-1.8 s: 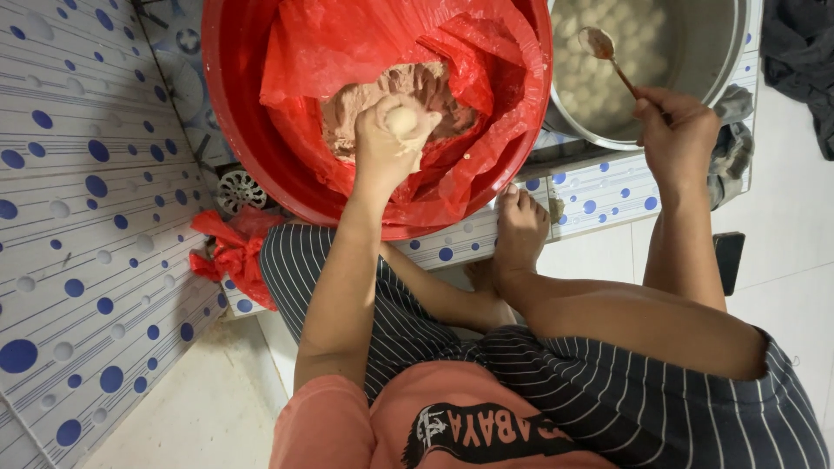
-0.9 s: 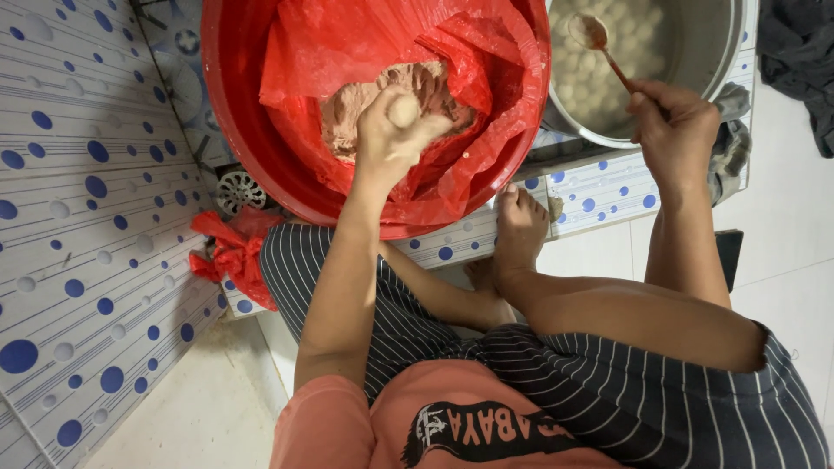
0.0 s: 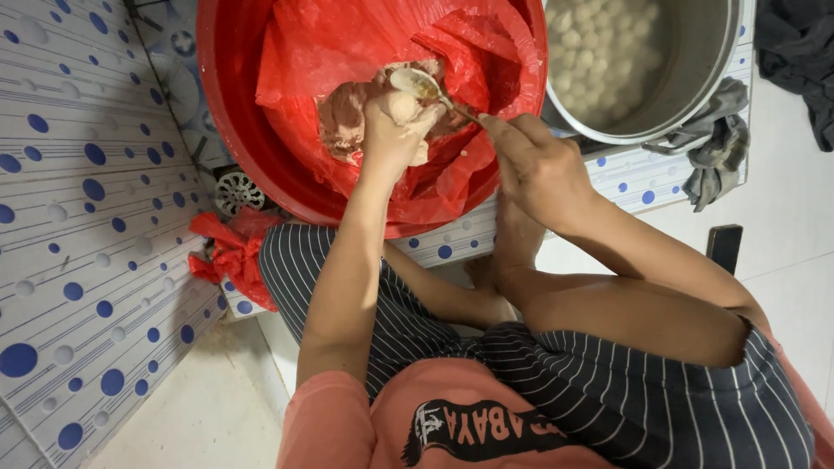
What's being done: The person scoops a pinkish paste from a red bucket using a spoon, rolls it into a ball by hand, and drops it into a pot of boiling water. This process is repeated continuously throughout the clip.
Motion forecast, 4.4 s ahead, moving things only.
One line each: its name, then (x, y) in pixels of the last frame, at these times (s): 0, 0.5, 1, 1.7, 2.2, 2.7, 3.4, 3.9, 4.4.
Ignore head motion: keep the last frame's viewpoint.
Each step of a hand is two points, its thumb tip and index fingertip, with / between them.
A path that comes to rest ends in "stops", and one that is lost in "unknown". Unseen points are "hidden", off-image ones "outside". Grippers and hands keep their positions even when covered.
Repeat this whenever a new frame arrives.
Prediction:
yellow-gold spoon: (446, 102) (505, 103) (604, 48) (465, 147) (489, 146) (508, 122) stops
pinkish paste ball: (403, 107) (479, 76) hidden hidden hidden hidden hidden hidden hidden
left hand: (440, 114)/(432, 99) (420, 107)/(413, 109) (411, 101)/(393, 112) (463, 119)/(457, 110) (432, 107)/(409, 109) (447, 107)/(429, 98) (446, 115)/(429, 102) (424, 107)/(428, 110) (435, 112)/(410, 119)
right hand: (509, 140)/(485, 117) (543, 131)/(537, 122) (615, 82)/(612, 72) (499, 158)/(490, 152) (524, 165)/(515, 154) (543, 155)/(536, 142) stops

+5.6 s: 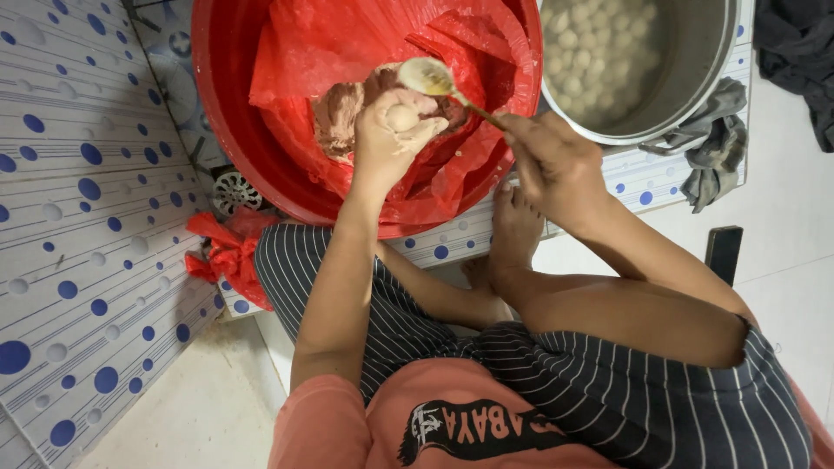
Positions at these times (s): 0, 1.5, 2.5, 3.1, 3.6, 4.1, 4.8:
yellow-gold spoon: (461, 99) (603, 59) (478, 142) (531, 95) stops
left hand: (443, 124)/(422, 108) (421, 115)/(396, 128) (385, 84)/(387, 89) (441, 118)/(417, 117) (432, 119)/(414, 118) (436, 116)/(422, 112) (436, 116)/(421, 102)
right hand: (516, 135)/(503, 123) (618, 93)/(610, 82) (518, 157)/(509, 149) (572, 125)/(564, 114) stops

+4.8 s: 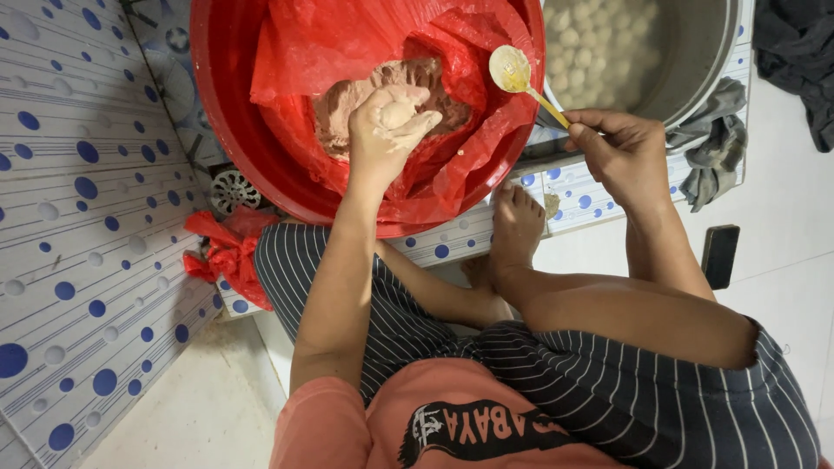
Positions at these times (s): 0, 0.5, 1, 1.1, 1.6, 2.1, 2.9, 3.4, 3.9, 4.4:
yellow-gold spoon: (536, 94) (537, 94) (533, 91) (528, 91) (449, 106) (453, 146) (574, 49) (452, 142) (465, 130) (446, 137)
pinkish paste ball: (395, 115) (395, 114) (395, 113) (396, 115) (400, 121) (425, 130) hidden hidden hidden hidden
left hand: (436, 119)/(421, 105) (427, 112)/(420, 110) (444, 115)/(423, 125) (414, 100)/(420, 120) (452, 123)/(428, 123) (424, 129)/(418, 125) (429, 113)/(400, 127) (414, 113)/(400, 102) (377, 76)/(392, 116) (373, 84)/(379, 116)
right hand: (572, 124)/(566, 113) (576, 129)/(570, 116) (576, 124)/(568, 111) (569, 124)/(562, 113) (507, 144)/(490, 132) (502, 159)/(491, 154) (593, 94)/(591, 85) (489, 164)/(477, 157) (495, 156)/(486, 146) (477, 162)/(471, 152)

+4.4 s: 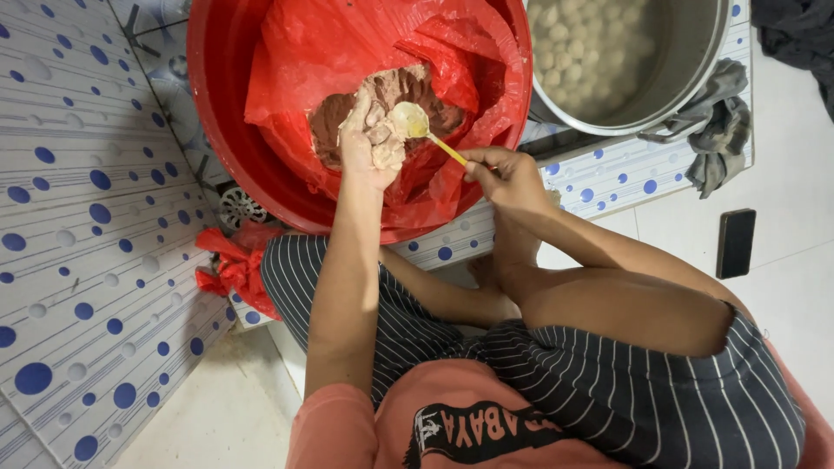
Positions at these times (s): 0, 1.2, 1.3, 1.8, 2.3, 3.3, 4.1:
yellow-gold spoon: (435, 139) (435, 136) (426, 152) (437, 126) (451, 139) (437, 136) (417, 142)
sticky clump of pinkish paste: (387, 146) (388, 130) (389, 142) (402, 121) (415, 136) (386, 115) (381, 133)
left hand: (362, 93)/(370, 124) (336, 84)/(391, 75) (330, 86)/(391, 74) (335, 100)/(402, 89) (355, 93)/(426, 107) (317, 97)/(370, 101) (324, 126)/(378, 108)
right hand: (468, 162)/(461, 153) (471, 167)/(454, 153) (461, 178)/(444, 169) (470, 154)/(455, 139) (487, 153)/(470, 142) (489, 166)/(468, 149) (468, 139)/(445, 137)

